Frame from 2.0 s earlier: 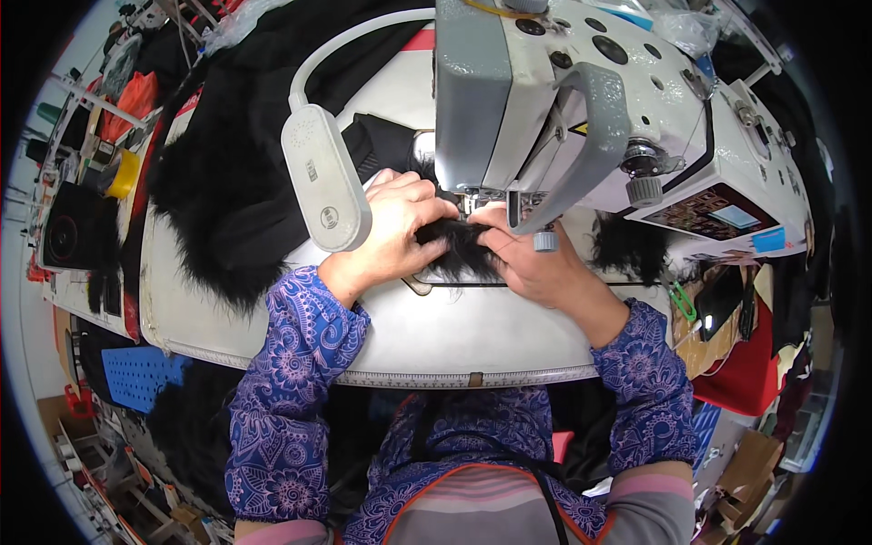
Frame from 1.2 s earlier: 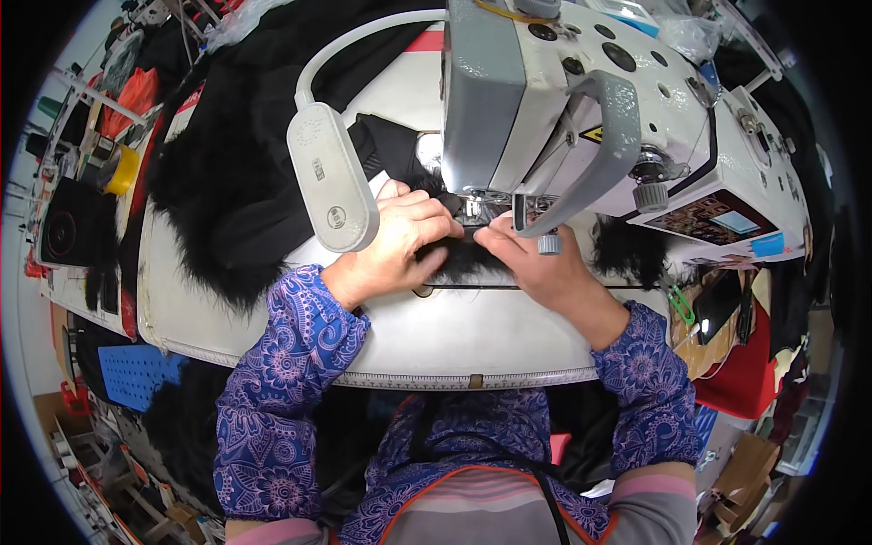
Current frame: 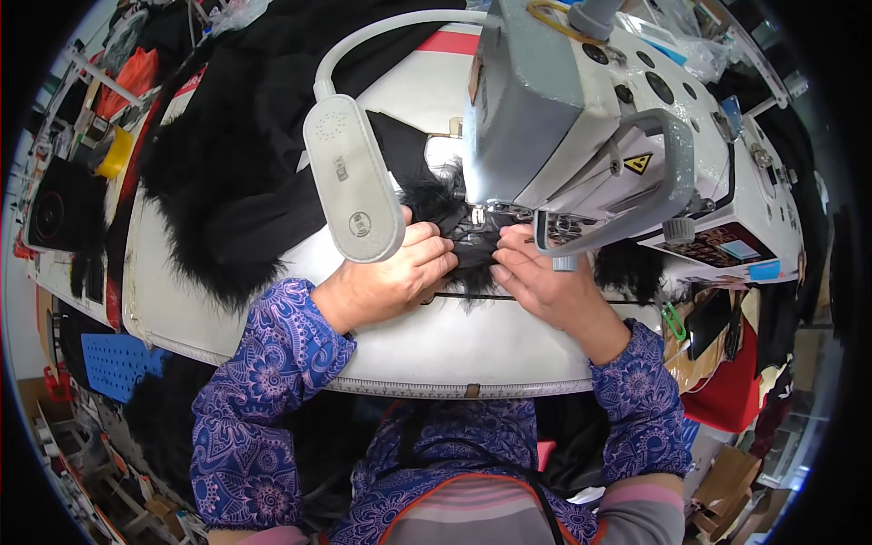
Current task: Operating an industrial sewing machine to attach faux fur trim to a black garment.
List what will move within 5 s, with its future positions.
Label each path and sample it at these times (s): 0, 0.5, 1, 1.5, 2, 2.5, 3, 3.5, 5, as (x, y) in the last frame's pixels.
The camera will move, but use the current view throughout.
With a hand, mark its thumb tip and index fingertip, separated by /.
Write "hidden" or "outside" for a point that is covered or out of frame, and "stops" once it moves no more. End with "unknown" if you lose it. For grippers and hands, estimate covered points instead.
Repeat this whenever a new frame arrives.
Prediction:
left hand: (429, 280)/(451, 260) (440, 282)/(457, 265) (442, 286)/(455, 257) (442, 271)/(455, 232) (447, 266)/(459, 227) (445, 256)/(458, 221) (428, 238)/(458, 220) (440, 257)/(461, 243) (447, 289)/(457, 276)
right hand: (503, 277)/(504, 260) (494, 282)/(486, 260) (494, 280)/(488, 256) (497, 255)/(495, 233) (502, 250)/(498, 229) (505, 245)/(499, 221) (505, 247)/(498, 224) (494, 274)/(496, 257) (497, 287)/(489, 268)

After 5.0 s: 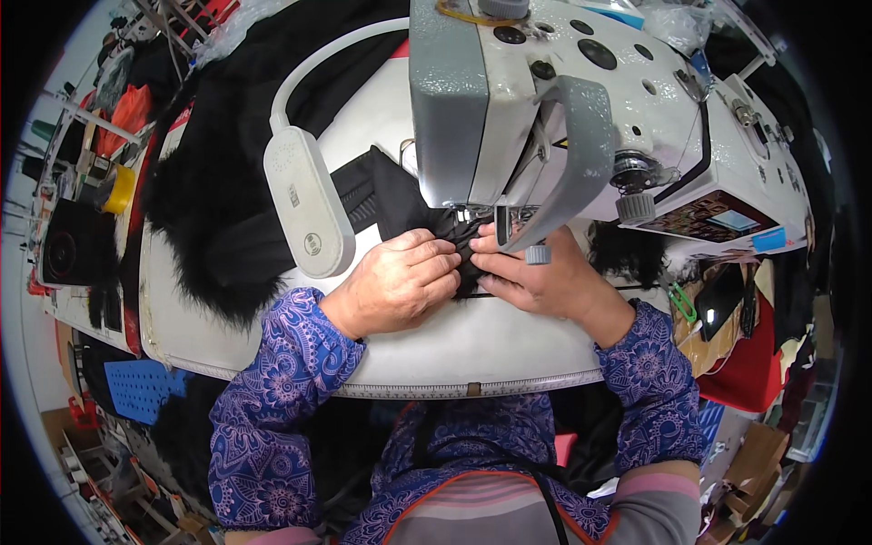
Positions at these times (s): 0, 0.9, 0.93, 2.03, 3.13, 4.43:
left hand: (443, 290)/(451, 276) (436, 277)/(440, 241) (437, 277)/(440, 238) (438, 271)/(444, 240) (436, 254)/(447, 226) (428, 247)/(441, 236)
right hand: (494, 283)/(483, 265) (484, 268)/(484, 242) (485, 267)/(484, 240) (490, 265)/(492, 240) (479, 250)/(517, 240) (494, 265)/(492, 249)

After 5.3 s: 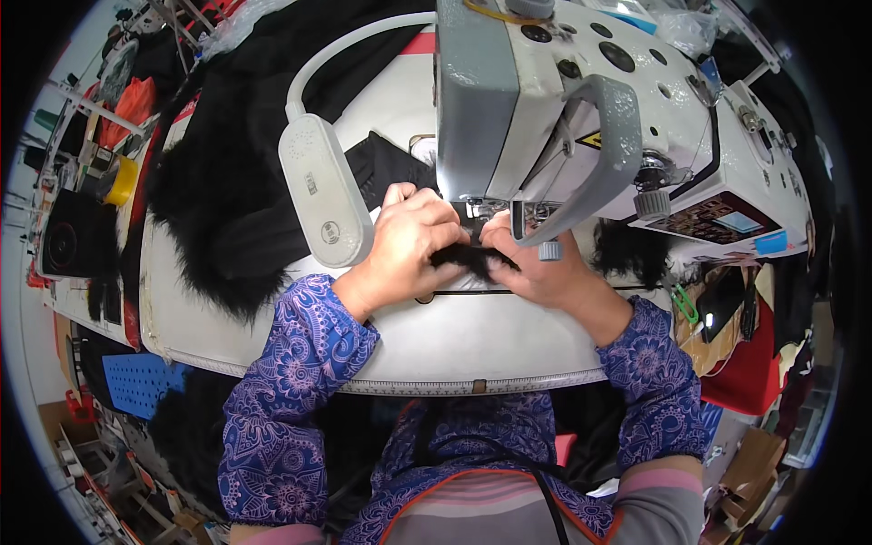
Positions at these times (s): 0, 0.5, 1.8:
left hand: (458, 268)/(462, 241) (448, 279)/(455, 256) (437, 290)/(452, 257)
right hand: (492, 259)/(492, 244) (488, 277)/(484, 265) (495, 272)/(484, 251)

